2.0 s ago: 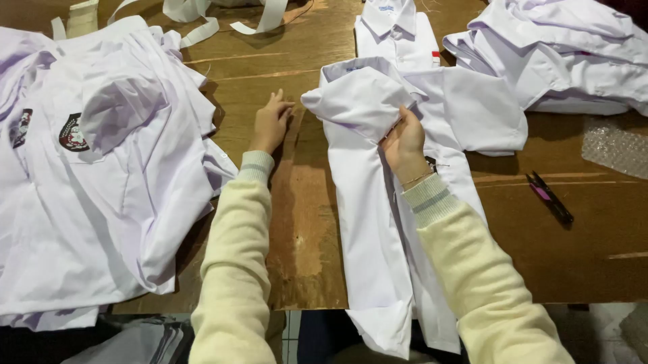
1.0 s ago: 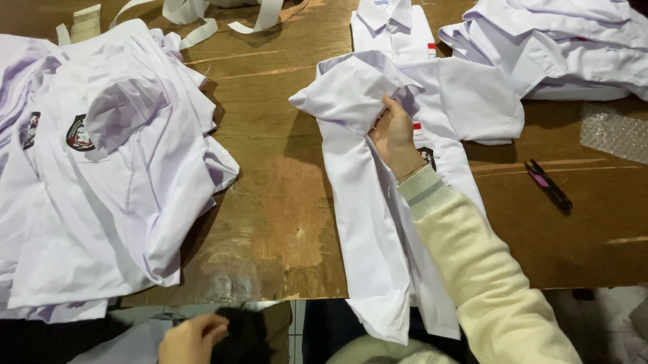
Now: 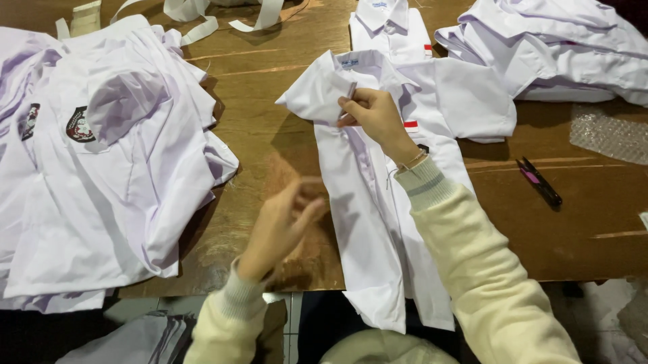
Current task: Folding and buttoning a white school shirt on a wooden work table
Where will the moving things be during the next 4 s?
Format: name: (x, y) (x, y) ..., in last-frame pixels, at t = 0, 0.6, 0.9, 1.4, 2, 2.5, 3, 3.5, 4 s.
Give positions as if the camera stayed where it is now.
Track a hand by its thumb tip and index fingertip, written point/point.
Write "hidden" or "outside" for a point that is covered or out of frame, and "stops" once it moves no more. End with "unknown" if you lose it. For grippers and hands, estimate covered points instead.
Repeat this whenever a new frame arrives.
white short-sleeved school shirt: (389, 180) (381, 178) (382, 176) (378, 176) (374, 177) (382, 175) stops
black and pink thread snips: (540, 182) (540, 182) (540, 182) (540, 182) (540, 182) (540, 182) (529, 173) stops
left hand: (329, 203)/(320, 192) (302, 135)/(297, 135) (297, 139)/(295, 136) (305, 140)/(302, 137) (317, 137)/(315, 137) (331, 138)/(329, 138) (335, 147)/(339, 145) (346, 158)/(344, 153) (338, 155)/(335, 152)
right hand: (341, 101)/(339, 103) (339, 113)/(329, 100) (360, 140)/(352, 132) (328, 143)/(329, 126) (320, 115)/(327, 116) (363, 113)/(367, 111) (512, 172)/(535, 158) (523, 175)/(530, 160) (524, 174)/(531, 158)

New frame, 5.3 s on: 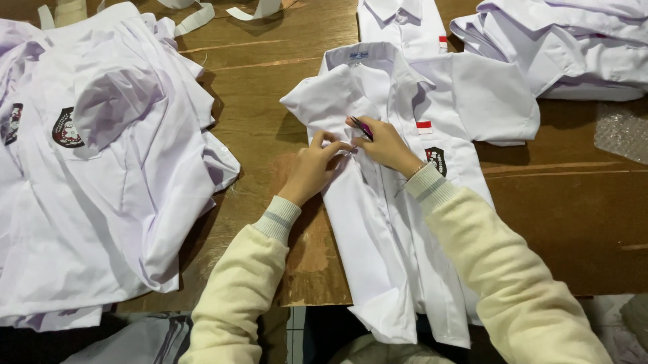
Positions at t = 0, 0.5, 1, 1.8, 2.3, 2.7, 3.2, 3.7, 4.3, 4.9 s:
black and pink thread snips: (363, 129) (370, 129) (378, 126) (383, 146) (384, 143) (401, 136) (394, 139) (432, 133) (534, 174) (547, 181)
left hand: (346, 161)/(352, 152) (348, 161)/(344, 155) (349, 158)/(349, 153) (340, 146)/(346, 138) (321, 126)/(319, 117) (255, 346)/(259, 344) (224, 317)/(225, 319) (234, 326)/(232, 325) (297, 239)/(304, 191) (318, 114)/(308, 85)
right hand: (349, 141)/(348, 123) (355, 140)/(350, 124) (368, 131)/(368, 123) (370, 159)/(365, 143) (370, 157)/(366, 141) (384, 146)/(379, 132) (382, 146)/(376, 131) (409, 134)/(409, 114) (504, 172)/(523, 157) (504, 113)/(518, 101)

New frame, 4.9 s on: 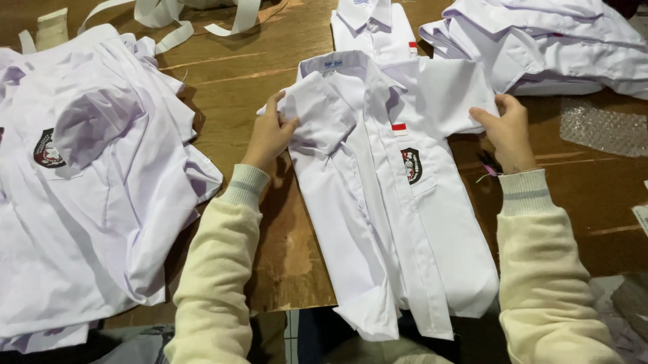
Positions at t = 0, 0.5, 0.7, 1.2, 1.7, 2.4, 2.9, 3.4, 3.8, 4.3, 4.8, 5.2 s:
left hand: (296, 120)/(285, 94) (298, 115)/(281, 84) (270, 115)/(272, 114) (246, 125)/(240, 122) (334, 129)/(321, 117) (306, 140)/(305, 146) (319, 142)/(315, 134) (325, 300)/(303, 308) (283, 325)/(272, 312) (326, 193)/(330, 185) (356, 200)/(360, 155) (336, 153)/(345, 139)
right hand: (472, 110)/(484, 98) (340, 177)/(329, 174) (338, 184)/(332, 181) (333, 183)/(332, 183) (332, 185)/(325, 181) (333, 201)/(338, 210) (427, 98)/(437, 108) (489, 111)/(499, 107) (481, 124)/(509, 110) (381, 174)/(375, 164) (373, 189)/(366, 190) (379, 174)/(371, 168)

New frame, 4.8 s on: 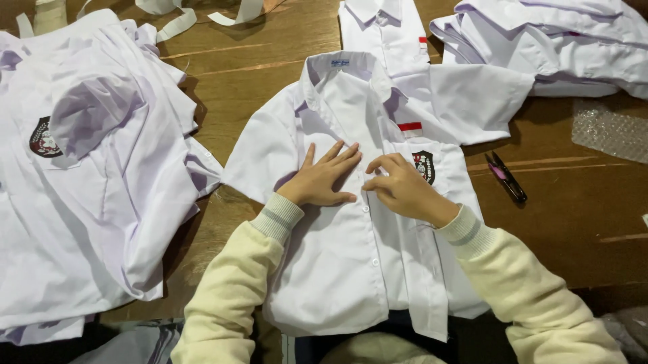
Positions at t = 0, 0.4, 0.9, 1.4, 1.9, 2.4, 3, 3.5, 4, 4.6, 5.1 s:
white short-sleeved school shirt: (375, 192) (375, 194) (377, 195) (377, 191) (374, 194) (377, 192) (373, 198) (374, 193) (372, 184) (408, 217) (393, 195)
left hand: (358, 199)/(363, 154) (339, 151)/(349, 137) (318, 110)/(318, 104) (327, 123)/(353, 109) (319, 68)/(287, 69) (281, 64)/(289, 8) (322, 125)/(321, 93) (306, 98)/(297, 92) (317, 78)/(304, 62) (352, 165)/(279, 94) (341, 80)/(322, 46)
right hand: (376, 189)/(368, 189) (382, 173)/(374, 167) (385, 111)/(390, 102) (392, 162)/(385, 133) (355, 77)/(384, 87) (454, 56)/(453, 47) (375, 136)/(372, 111) (394, 63)/(390, 65) (393, 74)/(394, 58) (499, 100)/(566, 41) (457, 79)/(490, 33)

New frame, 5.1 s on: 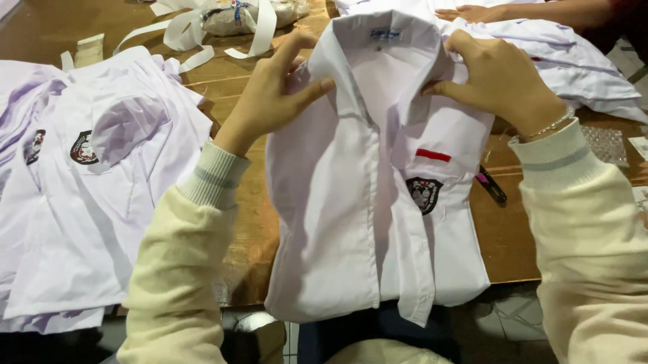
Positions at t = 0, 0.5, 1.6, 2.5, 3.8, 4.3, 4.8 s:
white short-sleeved school shirt: (382, 177) (386, 189) (375, 207) (372, 207) (363, 209) (366, 202) (369, 205)
left hand: (336, 81)/(322, 57) (340, 103)/(302, 86) (324, 100)/(307, 91) (358, 122)/(361, 115) (330, 156)/(336, 143) (353, 146)/(339, 132) (354, 135)/(359, 123)
right hand: (432, 87)/(454, 52) (447, 90)/(458, 66) (415, 94)/(429, 89) (388, 187)/(409, 194) (352, 154)/(373, 160) (377, 138)/(378, 133) (376, 137)/(379, 133)

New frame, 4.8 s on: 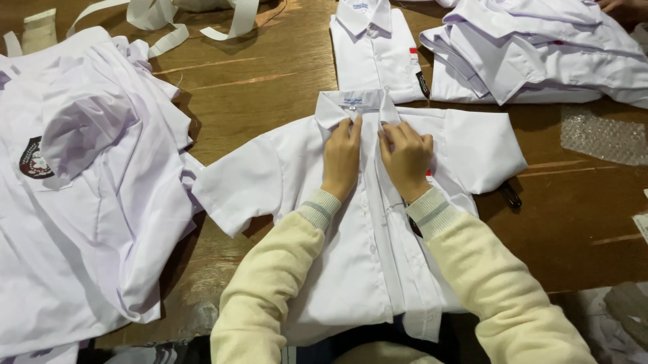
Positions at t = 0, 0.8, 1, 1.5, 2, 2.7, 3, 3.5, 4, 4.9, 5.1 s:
left hand: (354, 131)/(359, 117) (356, 132)/(348, 137) (364, 139)/(359, 142) (364, 135)/(358, 142) (363, 131)/(357, 140) (358, 131)/(352, 121) (358, 128)/(351, 128) (357, 132)/(351, 132) (358, 134)/(358, 119) (363, 138)/(361, 135) (364, 138)/(363, 135)
right hand: (379, 134)/(382, 130) (365, 139)/(363, 139) (369, 138)/(368, 135) (366, 140)/(365, 131) (368, 134)/(365, 129) (369, 135)/(372, 128) (362, 139)/(366, 135) (368, 134)/(369, 132) (364, 141)/(366, 133) (369, 134)/(366, 128) (370, 132)/(368, 131)

